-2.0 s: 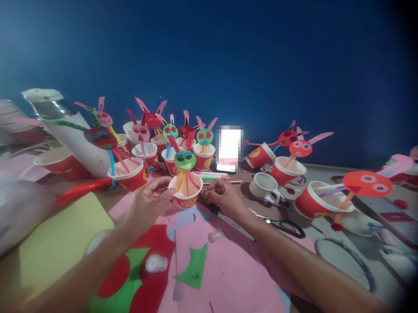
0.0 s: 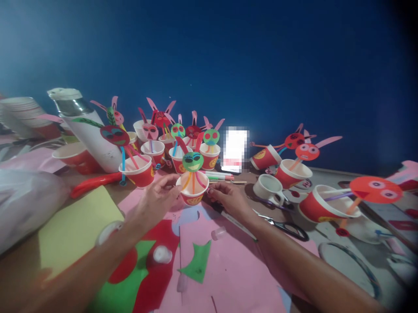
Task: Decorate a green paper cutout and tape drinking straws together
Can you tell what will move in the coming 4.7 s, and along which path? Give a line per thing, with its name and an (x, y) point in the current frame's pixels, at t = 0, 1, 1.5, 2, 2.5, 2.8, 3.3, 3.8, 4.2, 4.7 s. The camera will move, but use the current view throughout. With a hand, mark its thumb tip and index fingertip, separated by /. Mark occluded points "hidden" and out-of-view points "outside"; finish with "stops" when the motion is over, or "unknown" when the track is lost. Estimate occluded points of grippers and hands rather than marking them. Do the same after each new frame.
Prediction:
left hand: (186, 185)/(183, 179) (210, 192)/(209, 194) (210, 190)/(209, 194) (209, 192)/(208, 193) (212, 193)/(213, 192) (207, 196)/(209, 197) (175, 240)/(190, 228) (120, 286)/(121, 312) outside outside
right hand: (208, 191)/(210, 193) (210, 187)/(207, 182) (207, 190)/(205, 183) (206, 191)/(203, 186) (209, 188)/(206, 183) (209, 188)/(206, 185) (214, 187)/(212, 186) (212, 218)/(217, 228) (186, 292)/(188, 294) (185, 280)/(183, 289)

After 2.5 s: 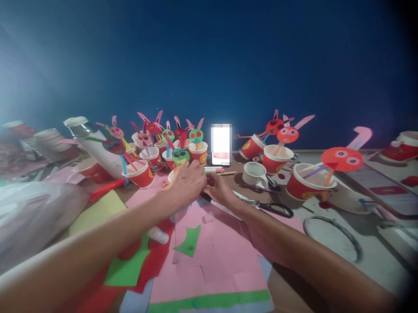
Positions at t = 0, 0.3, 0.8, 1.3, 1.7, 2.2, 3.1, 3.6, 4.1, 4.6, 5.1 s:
small dark red paper cutout: hidden hidden hidden hidden hidden hidden (144, 193) (142, 196) (154, 179) (155, 181) (160, 186)
left hand: (198, 182)/(199, 182) (186, 183)/(190, 184) (157, 215)/(168, 205) (121, 248)/(122, 265) (147, 277)/(150, 284) (141, 274)/(146, 282) (143, 195)/(145, 201) (141, 198)/(143, 203) (150, 186)/(155, 183) (152, 190)/(160, 182) (158, 188)/(158, 189)
right hand: (198, 180)/(196, 176) (197, 179)/(196, 177) (202, 178)/(202, 178) (193, 200)/(199, 209) (176, 260)/(179, 262) (175, 250)/(174, 258) (143, 191)/(144, 196) (144, 191)/(145, 196) (154, 174)/(156, 178) (157, 180)/(157, 185) (158, 184)/(154, 180)

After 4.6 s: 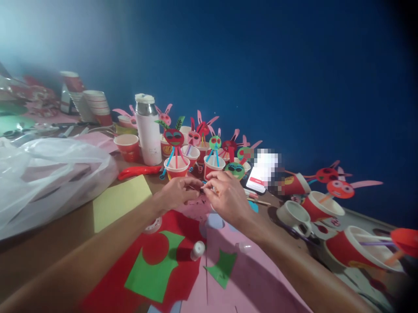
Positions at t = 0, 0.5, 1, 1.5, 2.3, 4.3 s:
small dark red paper cutout: (203, 186) (204, 193) (208, 193) (206, 189) (191, 175) (207, 190)
left hand: (200, 195)/(205, 187) (202, 193)/(201, 194) (205, 193)/(203, 193) (209, 190)/(205, 191) (202, 194)/(206, 190) (202, 190)/(203, 190)
right hand: (207, 187)/(205, 191) (220, 195)/(214, 188) (238, 205)/(234, 203) (215, 187)/(206, 181) (209, 188)/(196, 170) (264, 192)/(254, 190)

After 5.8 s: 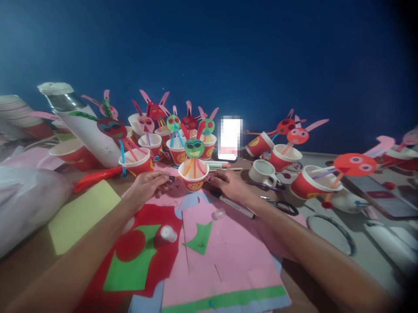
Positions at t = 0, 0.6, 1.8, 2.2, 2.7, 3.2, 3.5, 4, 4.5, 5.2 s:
left hand: (171, 178)/(172, 178) (169, 178)/(170, 177) (156, 185)/(150, 199) (168, 181)/(169, 184) (170, 180)/(169, 184) (170, 180)/(169, 183) (171, 183)/(170, 183) (172, 185)/(170, 186) (171, 187)/(171, 186) (168, 188)/(170, 186)
right hand: (210, 178)/(211, 185) (211, 177)/(208, 183) (227, 162)/(229, 181) (225, 162)/(227, 179) (223, 163)/(225, 178) (222, 163)/(219, 170) (190, 173)/(175, 167) (177, 176)/(156, 167) (176, 177)/(157, 169) (175, 179)/(157, 169)

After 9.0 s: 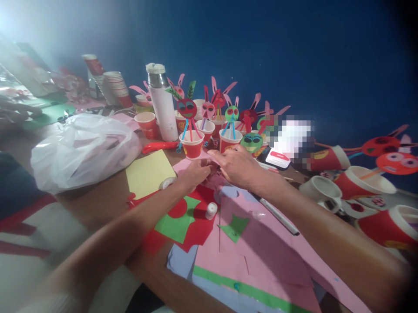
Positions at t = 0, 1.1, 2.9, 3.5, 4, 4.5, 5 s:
white glue stick: (211, 210) (211, 210) (212, 207) (201, 185) (192, 177) (195, 179) (204, 205)
left hand: (216, 170)/(215, 171) (204, 155)/(195, 173) (212, 209)/(214, 213) (202, 179)/(203, 185) (195, 179)/(197, 176) (199, 182)/(200, 177) (206, 209)/(210, 199)
right hand: (223, 163)/(211, 153) (216, 295)/(233, 304) unknown

